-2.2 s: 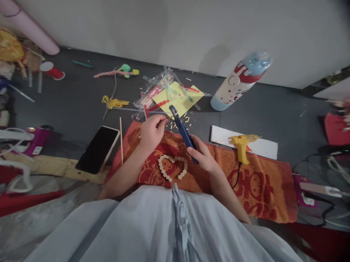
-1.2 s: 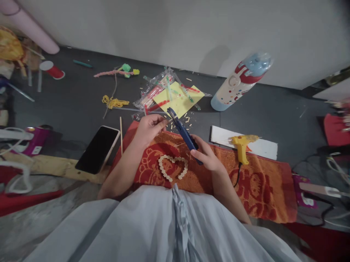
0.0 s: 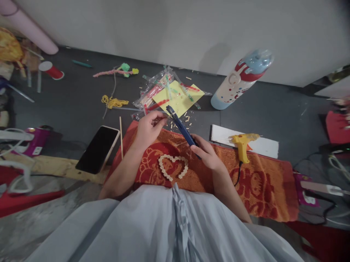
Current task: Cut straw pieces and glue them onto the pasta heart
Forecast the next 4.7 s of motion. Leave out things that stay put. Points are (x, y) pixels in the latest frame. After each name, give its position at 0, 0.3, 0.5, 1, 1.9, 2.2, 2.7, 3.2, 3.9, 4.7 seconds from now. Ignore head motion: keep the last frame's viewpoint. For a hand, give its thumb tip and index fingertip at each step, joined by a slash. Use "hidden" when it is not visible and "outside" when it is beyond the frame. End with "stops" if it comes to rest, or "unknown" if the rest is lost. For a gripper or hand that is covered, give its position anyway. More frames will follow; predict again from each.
left hand: (165, 120)/(166, 119) (164, 120)/(165, 120) (165, 119)/(165, 124) (164, 120)/(164, 128) (185, 133)/(179, 132) (192, 140)/(186, 130) (192, 137)/(185, 133) (191, 136)/(185, 133) (193, 138)/(186, 133) (193, 139)/(184, 131)

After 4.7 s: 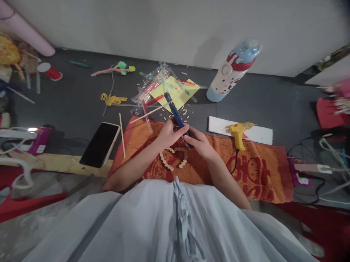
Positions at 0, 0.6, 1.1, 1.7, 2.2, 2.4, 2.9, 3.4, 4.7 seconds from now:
dark blue cutting pliers: (177, 116) (176, 117) (182, 117) (178, 125) (177, 125) (177, 124) (176, 124) (176, 122) (176, 112)
thin pale wooden stick: (149, 114) (150, 114) (163, 106) (157, 112) (155, 113) (156, 114) (155, 114) (154, 113) (149, 108)
left hand: (190, 128)/(182, 122) (190, 127)/(182, 122) (166, 112)/(166, 110) (160, 113)/(160, 116) (165, 113)/(162, 115) (168, 113)/(161, 116) (162, 112)/(162, 113) (161, 112)/(161, 113) (187, 127)/(183, 124)
right hand: (183, 136)/(178, 126) (183, 135)/(178, 127) (185, 134)/(184, 128) (182, 142)/(181, 129) (183, 143)/(181, 128) (184, 143)/(182, 128) (184, 141)/(181, 129) (185, 138)/(181, 130) (183, 132)/(178, 126)

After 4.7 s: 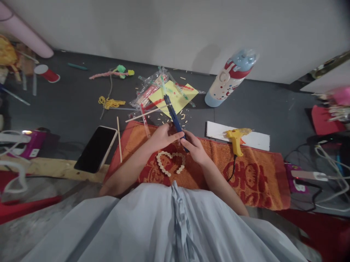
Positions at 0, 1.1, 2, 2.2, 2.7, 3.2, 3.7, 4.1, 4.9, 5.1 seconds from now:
dark blue cutting pliers: (174, 118) (176, 122) (176, 128) (176, 127) (177, 127) (181, 121) (176, 121) (176, 122) (176, 121) (180, 122)
thin pale wooden stick: (147, 114) (150, 119) (157, 118) (157, 118) (155, 119) (152, 116) (145, 118) (146, 120) stops
left hand: (184, 133)/(181, 129) (182, 127)/(178, 130) (161, 115)/(160, 118) (162, 115)/(159, 122) (166, 115)/(160, 124) (173, 120)/(168, 125) (184, 131)/(180, 123) (185, 130)/(179, 125) (182, 127)/(178, 124) (168, 116)/(168, 115)
right hand: (181, 138)/(176, 131) (182, 138)/(181, 137) (184, 141)/(181, 141) (184, 142)/(181, 139) (185, 143)/(182, 137) (186, 137)/(184, 134) (183, 140)/(178, 134) (182, 140)/(178, 135) (183, 138)/(180, 136) (185, 137)/(184, 139)

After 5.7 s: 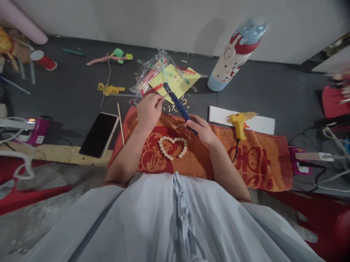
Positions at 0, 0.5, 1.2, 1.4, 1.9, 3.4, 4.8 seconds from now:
right hand: (186, 121)/(186, 124) (189, 122)/(185, 120) stops

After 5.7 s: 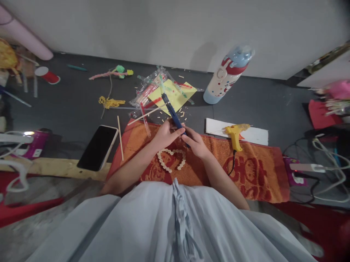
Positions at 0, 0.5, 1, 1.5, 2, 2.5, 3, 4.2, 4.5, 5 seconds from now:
dark blue cutting pliers: (173, 116) (173, 118) (174, 117) (173, 122) (174, 124) (178, 121) (174, 125) (174, 124) (176, 119) (176, 114)
thin pale wooden stick: (147, 114) (146, 118) (146, 116) (147, 120) (145, 121) (158, 108) (158, 113) (160, 113) (162, 109) (149, 111)
left hand: (186, 129)/(180, 123) (183, 128)/(180, 126) (184, 126)/(180, 125) (159, 113)/(160, 112) (159, 113)/(159, 118) (158, 110)/(160, 115) (157, 116)/(160, 119) (158, 116)/(158, 123) (163, 114)/(162, 113) (188, 133)/(186, 124)
right hand: (182, 135)/(176, 126) (181, 135)/(175, 127) (182, 133)/(177, 128) (181, 135)/(178, 132) (183, 136)/(180, 138) (185, 134)/(182, 134) (180, 139)/(179, 131) (181, 137)/(179, 132) (183, 134)/(181, 128) (182, 134)/(179, 124)

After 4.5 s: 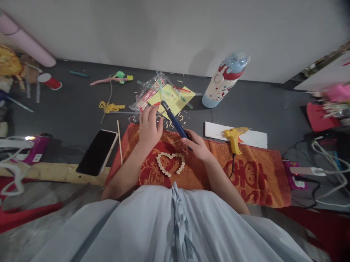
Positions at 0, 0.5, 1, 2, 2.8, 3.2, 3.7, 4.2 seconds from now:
thin pale wooden stick: (161, 114) (149, 116) (147, 119) (159, 113) (154, 120) stops
left hand: (162, 119)/(161, 118) (186, 138)/(185, 128) (184, 132)/(182, 130) (163, 119)/(165, 116) (159, 118)/(161, 120) (162, 119)/(162, 120) stops
right hand: (182, 138)/(180, 132) (181, 139)/(178, 129) (180, 139)/(176, 129) (184, 136)/(181, 130) (182, 145)/(180, 131) stops

